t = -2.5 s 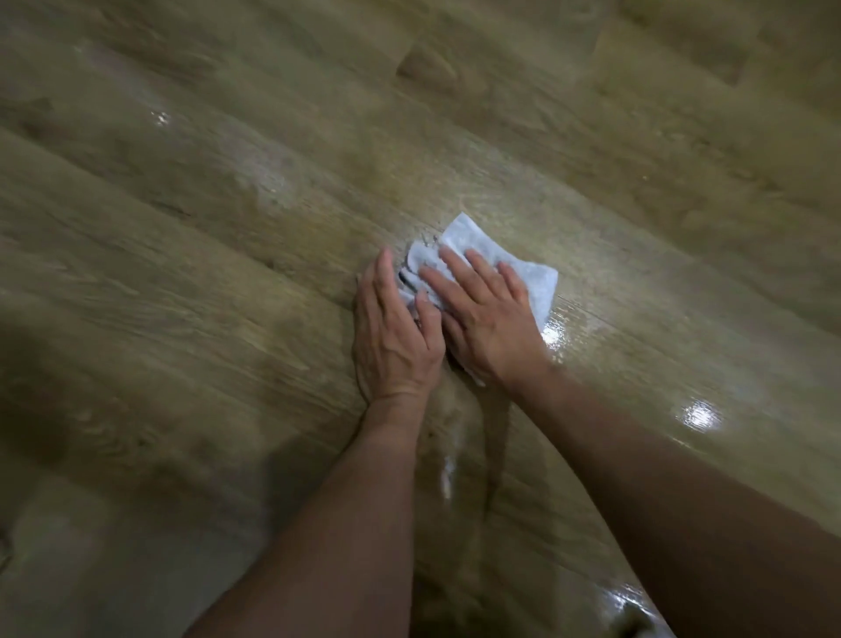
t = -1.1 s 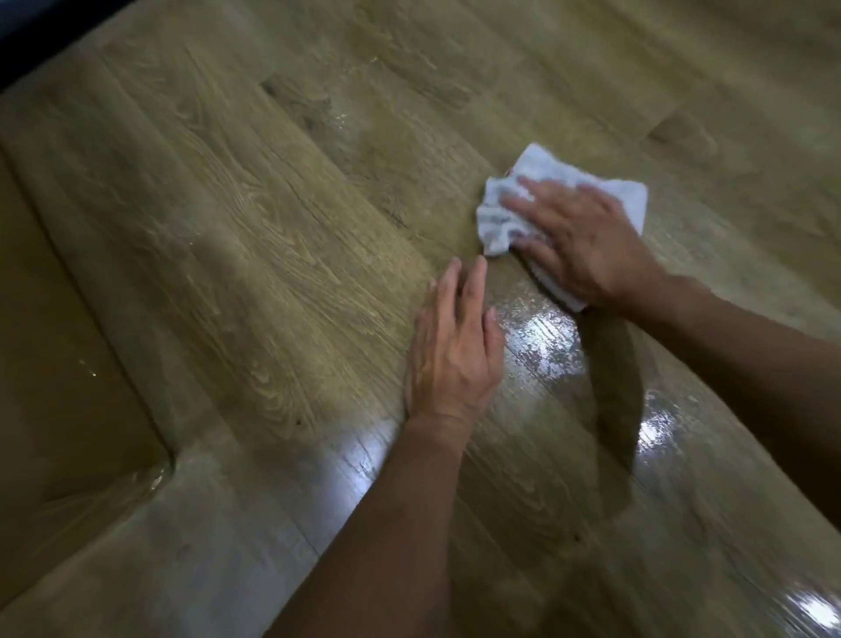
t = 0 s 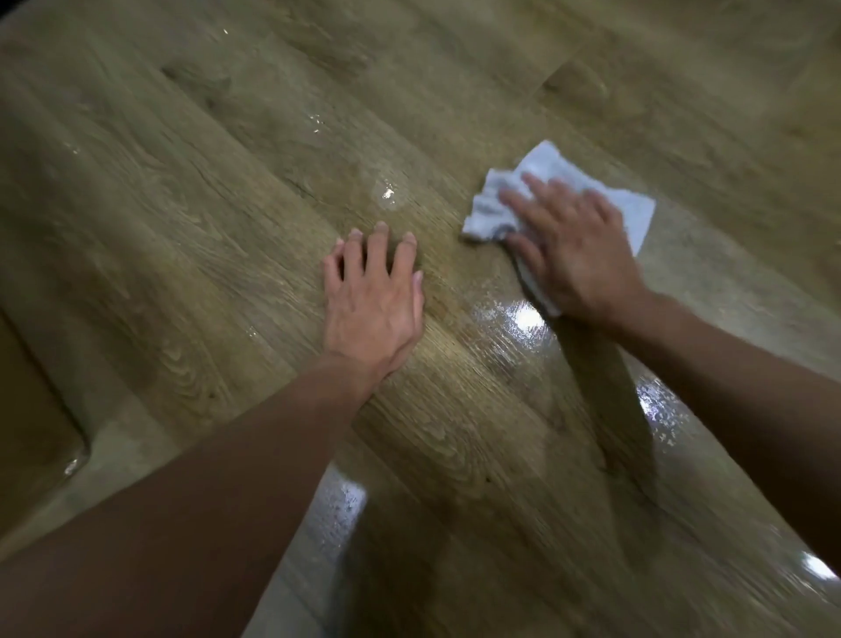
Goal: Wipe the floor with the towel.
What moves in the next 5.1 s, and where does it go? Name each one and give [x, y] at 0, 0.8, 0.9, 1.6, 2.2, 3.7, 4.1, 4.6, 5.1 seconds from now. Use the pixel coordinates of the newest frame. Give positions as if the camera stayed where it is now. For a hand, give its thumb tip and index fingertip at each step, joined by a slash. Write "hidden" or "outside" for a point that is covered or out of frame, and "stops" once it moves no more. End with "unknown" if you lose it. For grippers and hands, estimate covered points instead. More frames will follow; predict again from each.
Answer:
small white towel: [559, 221] [427, 191] [409, 204] [337, 125] [251, 206] [564, 148] [518, 308] [639, 252] [754, 226]
left hand: [410, 273]/[397, 243] [390, 280]/[386, 258] [386, 283]/[382, 268] [397, 282]/[387, 255] [399, 296]/[387, 266] [398, 285]/[402, 239] [395, 282]/[400, 239] [528, 242]/[538, 198] [606, 247]/[594, 212]
right hand: [510, 231]/[507, 188] [382, 212]/[366, 178] [369, 228]/[346, 199] [290, 149]/[284, 110] [215, 240]/[183, 210] [523, 163]/[525, 117] [485, 351]/[461, 309] [583, 277]/[584, 232] [688, 236]/[703, 188]

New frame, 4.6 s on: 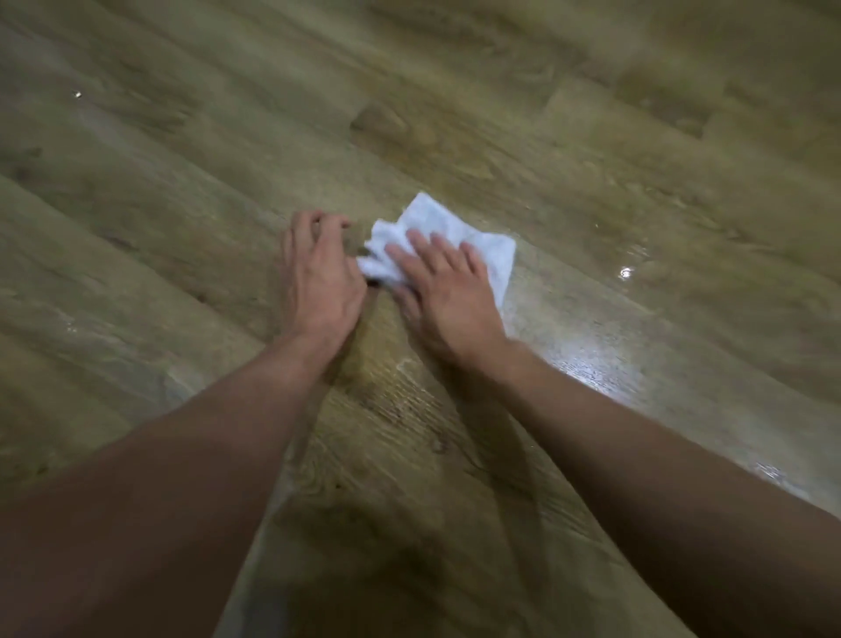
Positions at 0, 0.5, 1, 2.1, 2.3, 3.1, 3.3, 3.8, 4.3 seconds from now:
small white towel: [440, 257] [526, 222] [542, 190] [641, 229] [508, 268] [772, 347] [786, 353] [815, 389] [829, 431]
left hand: [340, 262]/[345, 224] [414, 256]/[403, 228] [421, 261]/[411, 212] [425, 258]/[418, 212] [425, 255]/[416, 211] [504, 247]/[502, 212] [549, 263]/[542, 242] [610, 270]/[562, 250] [732, 353]/[705, 292]
right hand: [397, 285]/[395, 247] [480, 237]/[486, 197] [500, 188]/[517, 154] [598, 212]/[628, 184] [471, 294]/[471, 254] [730, 333]/[764, 309] [756, 321]/[800, 312] [775, 373]/[810, 344] [789, 422]/[816, 387]

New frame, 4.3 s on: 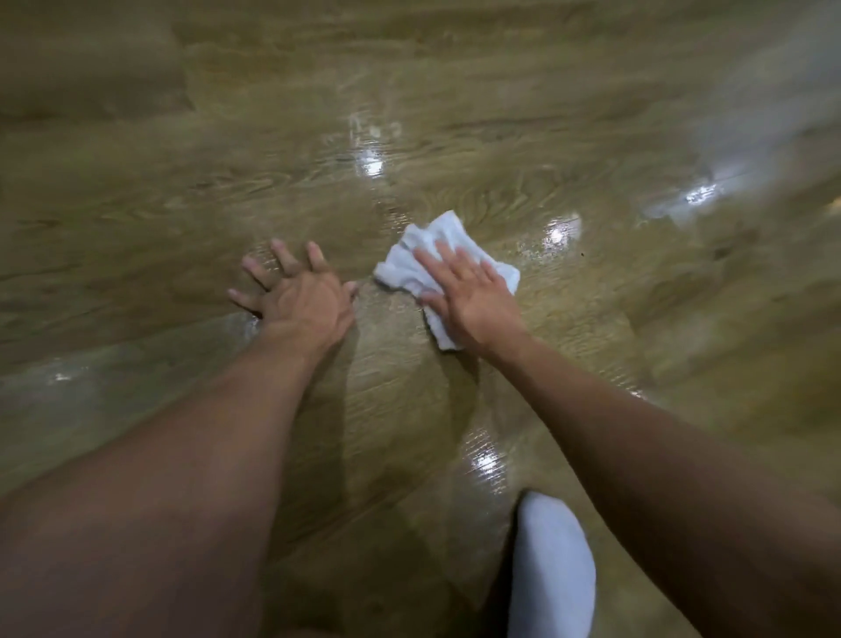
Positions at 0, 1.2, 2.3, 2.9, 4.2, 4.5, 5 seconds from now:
small white towel: [447, 274] [512, 255] [610, 286] [479, 311] [263, 403] [242, 268] [121, 299]
left hand: [356, 277]/[308, 241] [488, 281]/[488, 232] [578, 294]/[576, 261] [424, 323]/[418, 310] [143, 385]/[142, 323] [127, 380]/[95, 321] [6, 385]/[19, 338]
right hand: [424, 291]/[422, 249] [484, 276]/[476, 241] [598, 300]/[607, 265] [464, 337]/[461, 291] [236, 429]/[200, 411] [203, 292]/[193, 264] [78, 324]/[63, 292]

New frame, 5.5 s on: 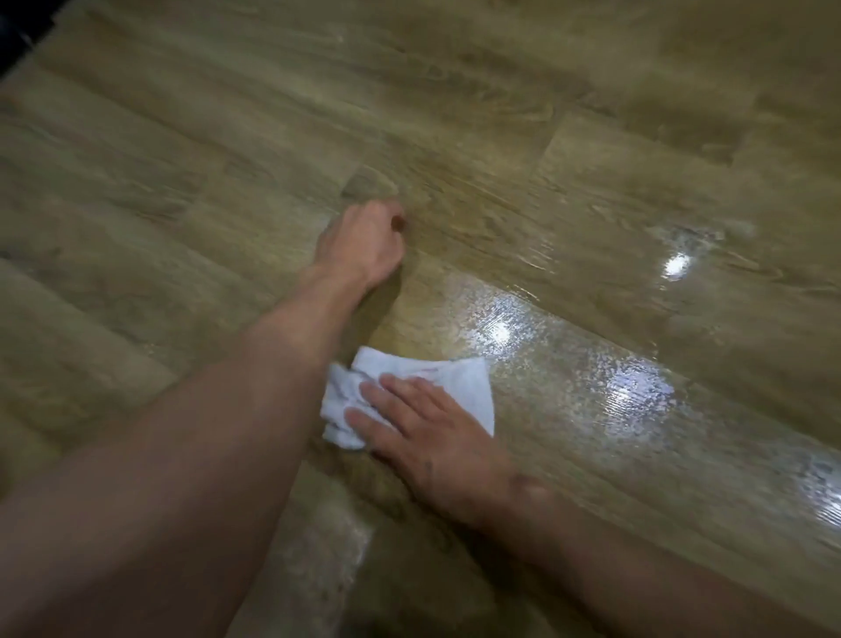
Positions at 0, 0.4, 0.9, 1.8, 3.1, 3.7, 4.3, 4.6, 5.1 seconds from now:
small white towel: [410, 401] [446, 224] [534, 183] [544, 188] [686, 100] [796, 130] outside outside outside
left hand: [389, 234]/[405, 221] [389, 199]/[387, 194] [464, 200]/[431, 201] unknown
right hand: [390, 444]/[360, 406] [403, 231]/[393, 214] [503, 190]/[502, 153] [514, 208]/[500, 178] [659, 103]/[662, 67] [759, 120]/[784, 86] [831, 178]/outside outside outside

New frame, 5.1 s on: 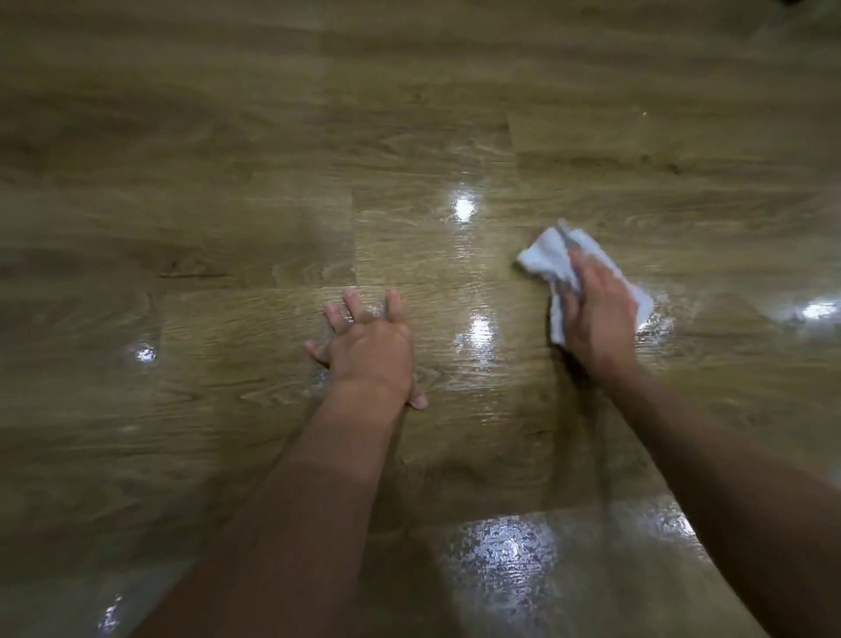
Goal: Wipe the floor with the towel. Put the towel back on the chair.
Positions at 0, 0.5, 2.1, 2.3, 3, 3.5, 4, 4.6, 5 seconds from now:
small white towel: [582, 283] [372, 240] outside outside outside hidden hidden hidden hidden
left hand: [423, 402]/[388, 281] [423, 400]/[390, 310] [47, 534]/outside outside outside unknown
right hand: [559, 281]/[568, 245] [350, 272]/[335, 222] outside outside outside unknown

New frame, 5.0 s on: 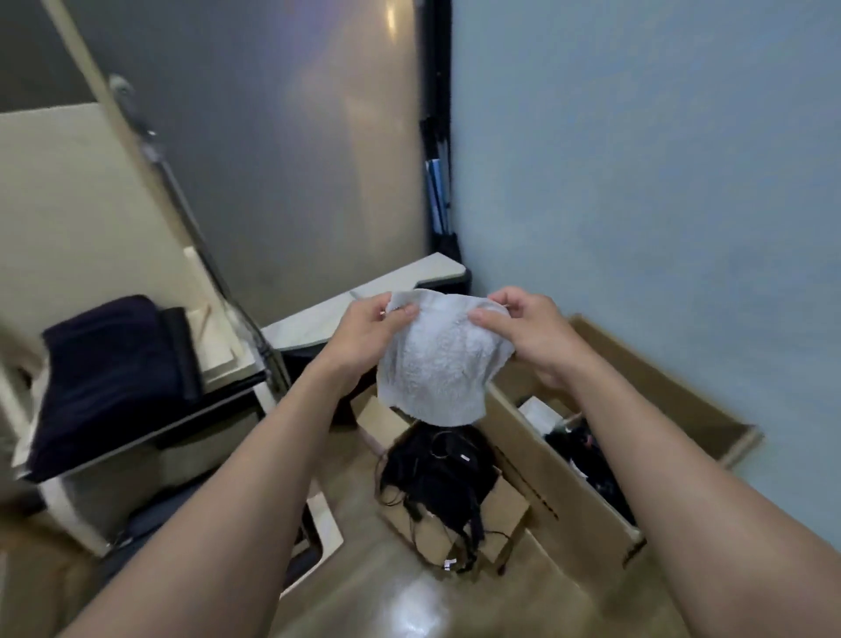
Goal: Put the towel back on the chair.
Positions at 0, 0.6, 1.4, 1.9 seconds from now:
small white towel: [440, 355] [182, 324] [80, 322] [89, 343]
left hand: [415, 308]/[423, 315] [143, 297]/[156, 299] [44, 307]/[37, 315] [63, 344]/[58, 347]
right hand: [468, 316]/[479, 318] [203, 288]/[197, 277] [102, 287]/[90, 284] [108, 347]/[96, 336]

